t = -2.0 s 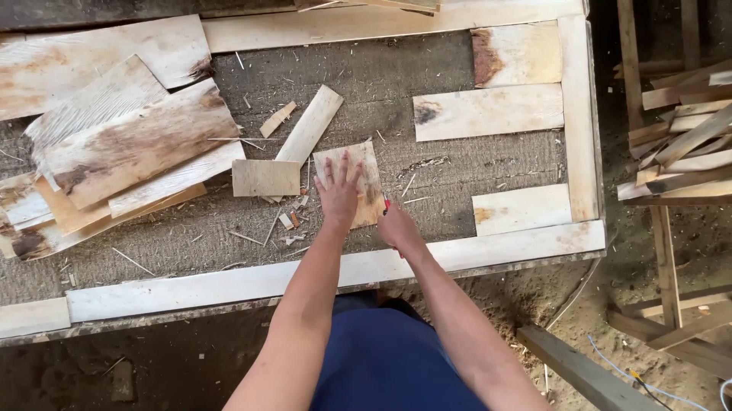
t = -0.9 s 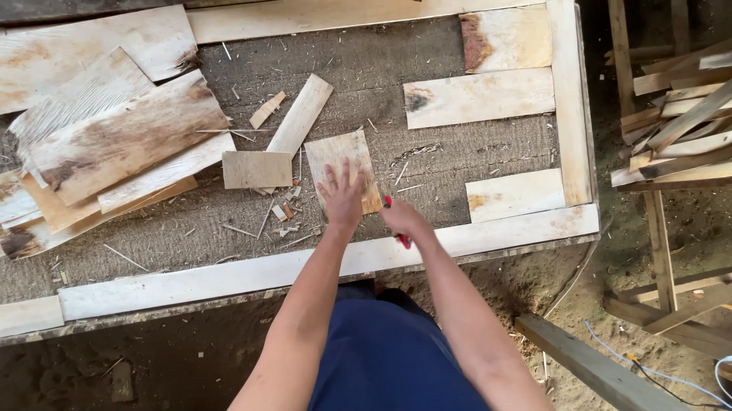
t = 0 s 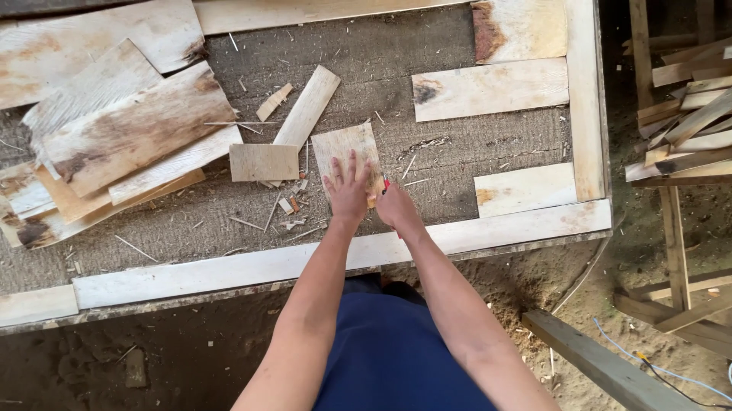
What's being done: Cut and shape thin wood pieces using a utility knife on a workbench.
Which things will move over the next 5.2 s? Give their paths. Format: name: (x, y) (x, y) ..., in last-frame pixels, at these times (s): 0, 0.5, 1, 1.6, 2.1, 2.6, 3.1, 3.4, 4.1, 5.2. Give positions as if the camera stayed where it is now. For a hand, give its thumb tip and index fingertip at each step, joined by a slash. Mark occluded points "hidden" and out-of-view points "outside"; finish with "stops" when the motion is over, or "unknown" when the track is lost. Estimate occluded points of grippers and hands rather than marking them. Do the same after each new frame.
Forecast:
red utility knife: (387, 188) (389, 202) (392, 214) (404, 233) (389, 224) (415, 197) (404, 184) (503, 175) (604, 137) (598, 131)
short wide mottled veneer piece: (348, 167) (348, 167) (350, 168) (350, 169) (356, 176) (315, 146) (313, 159) (428, 162) (535, 138) (539, 135)
left hand: (369, 196)/(369, 162) (370, 194)/(368, 161) (370, 194)/(368, 162) (372, 195)/(366, 161) (350, 171)/(340, 137) (291, 145)/(286, 145) (276, 178)/(272, 170) (391, 170)/(385, 162) (497, 152)/(484, 139) (501, 151)/(492, 130)
right hand: (379, 197)/(389, 196) (379, 212)/(388, 212) (385, 224)/(393, 226) (390, 232)/(397, 237) (379, 218)/(382, 217) (395, 196)/(400, 200) (390, 188)/(389, 185) (486, 167)/(483, 164) (585, 145)/(585, 138) (585, 139)/(583, 137)

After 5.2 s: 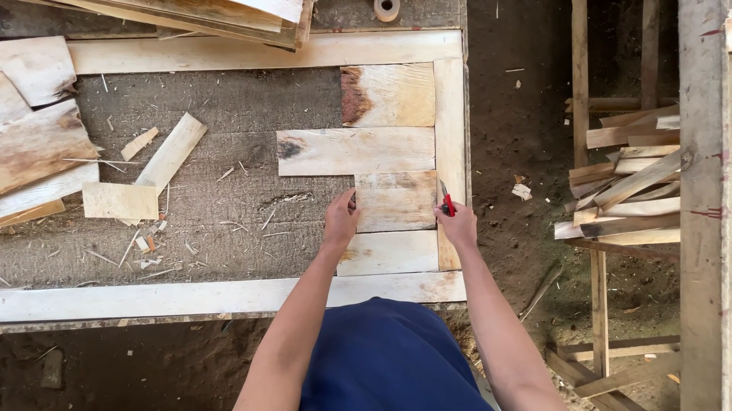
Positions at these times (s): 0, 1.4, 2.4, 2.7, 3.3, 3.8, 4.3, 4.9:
red utility knife: (448, 205) (448, 205) (428, 200) (427, 200) (428, 201) (433, 205) (452, 223) (450, 240)
left hand: (360, 212)/(354, 191) (358, 212)/(354, 192) (368, 218)/(375, 194) (375, 234)/(376, 193) (369, 236)/(375, 192) (371, 236)/(374, 192) (353, 244)/(346, 218) (359, 257)/(355, 229)
right hand: (434, 212)/(436, 209) (434, 214)/(435, 213) (420, 209)/(421, 190) (421, 210)/(421, 190) (421, 213)/(422, 191) (424, 213)/(426, 194) (439, 226)/(443, 223) (438, 244)/(440, 240)

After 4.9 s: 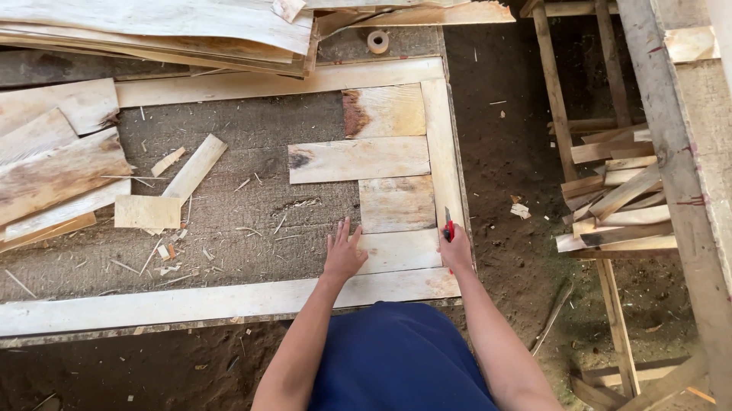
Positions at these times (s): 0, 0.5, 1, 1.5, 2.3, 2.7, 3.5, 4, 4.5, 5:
red utility knife: (450, 231) (438, 227) (347, 243) (287, 256) (232, 248) (223, 243) (210, 243) (204, 235) (188, 228) (199, 225)
small tan rectangular veneer piece: (148, 212) (148, 212) (148, 212) (148, 212) (136, 196) outside stops
narrow pale veneer strip: (193, 171) (193, 171) (193, 171) (193, 171) (193, 171) (193, 171) (194, 176) (206, 203) (197, 201) (209, 213)
left hand: (366, 253)/(361, 228) (294, 298)/(281, 278) (225, 285)/(207, 273) (125, 242)/(98, 236) (87, 203)/(94, 202) (97, 167)/(96, 164) (167, 213)/(153, 199) (180, 235)/(180, 232) (164, 224)/(172, 227) (171, 232)/(176, 235)
right hand: (439, 235)/(440, 232) (429, 231)/(431, 232) (339, 249)/(340, 248) (280, 262)/(281, 262) (219, 250)/(225, 250) (211, 248)/(215, 247) (196, 244)/(202, 243) (181, 229)/(196, 231) (175, 220)/(190, 217) (187, 231)/(200, 223)

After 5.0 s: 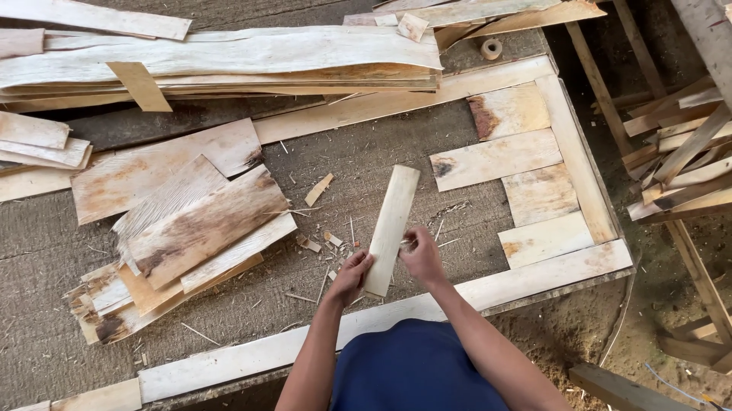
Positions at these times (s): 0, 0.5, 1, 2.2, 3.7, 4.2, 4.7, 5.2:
red utility knife: (406, 242) (374, 246) (333, 263) (339, 259) (323, 266) (310, 273) (307, 274) (298, 279)
narrow pale veneer strip: (391, 231) (393, 245) (424, 188) (392, 200) (415, 213) (375, 211) (333, 224) (355, 204)
left hand: (373, 254)/(376, 256) (371, 253)/(373, 268) (330, 260)/(337, 272) (342, 262)/(344, 265) (328, 270)/(331, 271) (315, 277)/(318, 278) (312, 276)/(316, 277) (303, 280)/(308, 282)
right hand: (396, 249)/(404, 240) (411, 230)/(403, 226) (434, 221)/(432, 209) (409, 230)/(403, 218) (414, 231)/(419, 217) (373, 235)/(373, 218) (341, 258)/(340, 246) (354, 232)/(356, 215)

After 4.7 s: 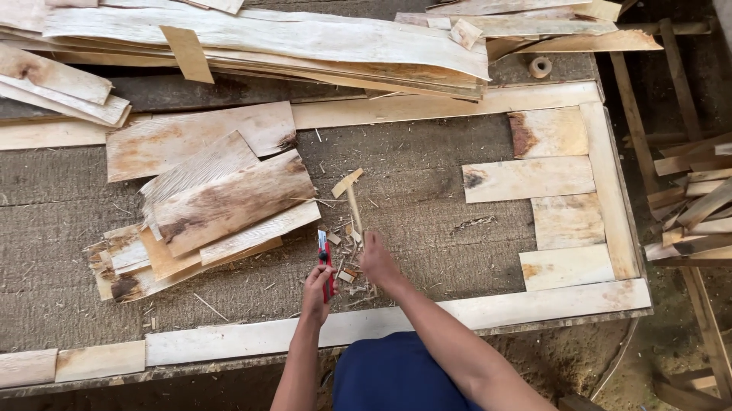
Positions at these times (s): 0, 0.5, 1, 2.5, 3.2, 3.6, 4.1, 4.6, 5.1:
red utility knife: (325, 265) (315, 269) (308, 270) (371, 286) (388, 279) (372, 267) (381, 275) (376, 262) (374, 261)
narrow pale veneer strip: (357, 219) (381, 203) (413, 185) (389, 226) stops
brown-streaked veneer sheet: (234, 202) (234, 202) (234, 202) (234, 202) (234, 202) (234, 202) (221, 200) (205, 196) (157, 177)
left hand: (330, 268)/(333, 270) (321, 271)/(325, 274) (316, 274)/(318, 276) (376, 297)/(369, 281) (333, 301)/(332, 291) (281, 252)/(285, 246) (267, 222)/(241, 169) (262, 212)/(242, 159) (260, 197)/(248, 158)
right hand: (361, 254)/(361, 243) (377, 231)/(381, 214) (404, 202)/(413, 185) (368, 293)/(372, 291) (381, 283)/(384, 289) (359, 275)/(365, 284) (364, 274)/(369, 287) (364, 263)/(368, 274) (364, 265)/(366, 276)

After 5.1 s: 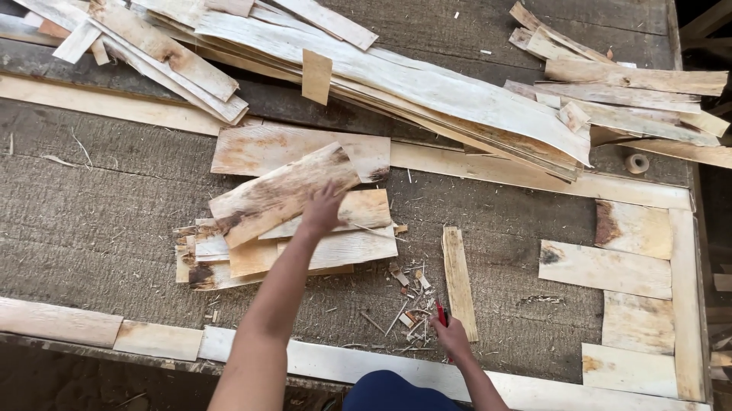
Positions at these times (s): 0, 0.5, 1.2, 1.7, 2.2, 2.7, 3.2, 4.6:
red utility knife: (441, 316) (455, 316) (468, 321) (440, 305) (446, 307) (477, 305) (486, 314) (520, 338)
narrow pale veneer strip: (460, 284) (460, 284) (474, 281) (475, 284) (551, 320) (551, 320) (438, 267) (366, 198)
long wide yellowish veneer sheet: (337, 212) (329, 210) (362, 164) (353, 182) (366, 204) (436, 224) (456, 237) (415, 292)
brown-streaked veneer sheet: (284, 194) (283, 186) (311, 207) stops
left hand: (351, 226)/(350, 187) (341, 215)/(348, 201) (345, 194)/(352, 167) (338, 179)/(338, 173) (356, 193)/(346, 183) (391, 287)/(380, 278) (376, 283)/(375, 271) (353, 264)/(348, 225)
right hand: (430, 318)/(430, 329) (446, 314)/(447, 321) (448, 327)/(473, 323) (419, 318)/(442, 307) (433, 293)/(428, 289) (455, 296)/(460, 298) (470, 299)/(475, 303) (495, 330)/(502, 315)

